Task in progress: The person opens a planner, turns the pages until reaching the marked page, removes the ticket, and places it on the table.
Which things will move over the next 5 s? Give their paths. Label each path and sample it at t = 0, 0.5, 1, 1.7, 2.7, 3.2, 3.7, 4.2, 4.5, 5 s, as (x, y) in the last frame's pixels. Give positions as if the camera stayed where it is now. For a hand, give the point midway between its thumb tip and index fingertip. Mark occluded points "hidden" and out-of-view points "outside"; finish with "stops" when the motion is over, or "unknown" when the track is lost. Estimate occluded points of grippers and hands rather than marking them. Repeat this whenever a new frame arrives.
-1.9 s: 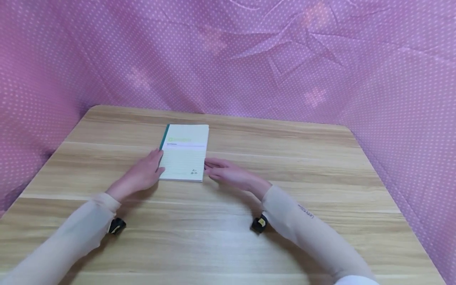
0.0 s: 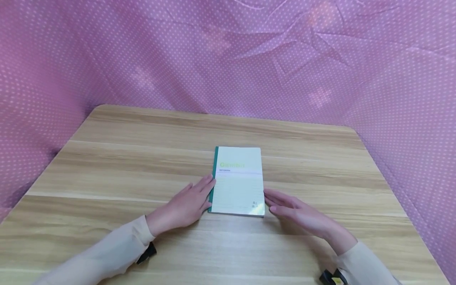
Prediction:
light green notebook: (238, 180) (240, 182) (239, 182) (240, 182) (240, 180) (240, 179) (236, 178) (231, 179) (220, 176) (215, 178)
right hand: (264, 198) (265, 194) (256, 155) (250, 151) (254, 146) (257, 166) (240, 163) (213, 171) (221, 185) (246, 200)

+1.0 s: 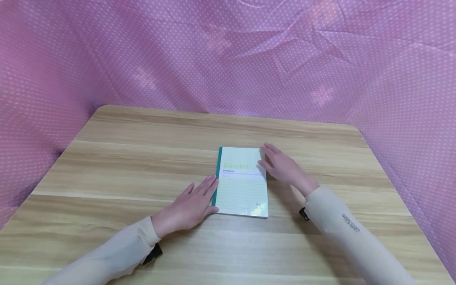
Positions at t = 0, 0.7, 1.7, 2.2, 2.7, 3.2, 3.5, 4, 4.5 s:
light green notebook: (241, 180) (241, 181) (241, 179) (241, 178) (237, 177) (232, 178) (221, 175) (216, 177) (215, 177)
right hand: (257, 154) (251, 150) (255, 145) (259, 165) (241, 162) (214, 170) (222, 184) (248, 199) (249, 200)

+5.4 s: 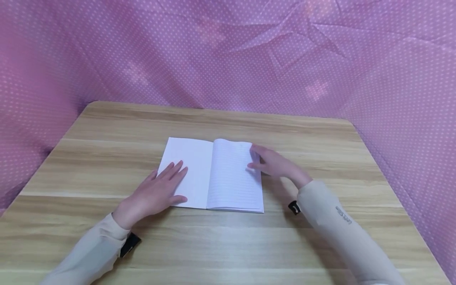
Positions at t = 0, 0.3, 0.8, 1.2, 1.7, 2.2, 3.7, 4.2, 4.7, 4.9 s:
right hand: (245, 159) (248, 145) (247, 145) (250, 154) (252, 167) (247, 167) (190, 197) (211, 182) (240, 157) (244, 150)

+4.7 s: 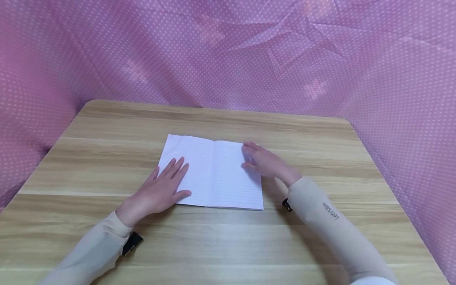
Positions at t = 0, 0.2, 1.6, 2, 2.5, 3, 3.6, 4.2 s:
right hand: (239, 155) (244, 149) (256, 166) (247, 170) (215, 174) (196, 190) (202, 188) (238, 159)

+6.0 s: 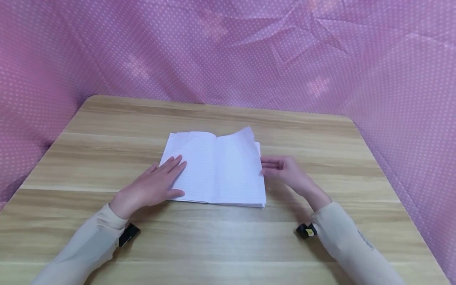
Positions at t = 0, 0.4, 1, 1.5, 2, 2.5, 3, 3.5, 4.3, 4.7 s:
right hand: (255, 166) (242, 161) (206, 176) (200, 192) (217, 178) (239, 154) (244, 144) (245, 143) (256, 158) (256, 164)

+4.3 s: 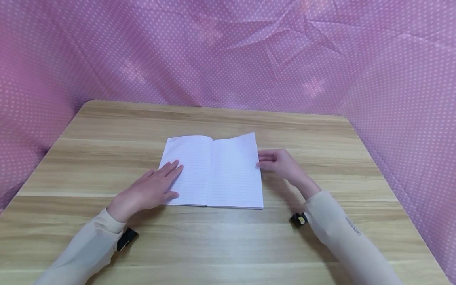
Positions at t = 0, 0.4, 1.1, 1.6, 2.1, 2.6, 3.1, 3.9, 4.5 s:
cream paper ticket: hidden hidden (227, 174) (227, 174) (227, 174) (227, 174) (226, 174) (249, 171) (281, 162)
right hand: (253, 160) (253, 165) (217, 172) (198, 191) (203, 186) (243, 164) (235, 168) (258, 164) (290, 159)

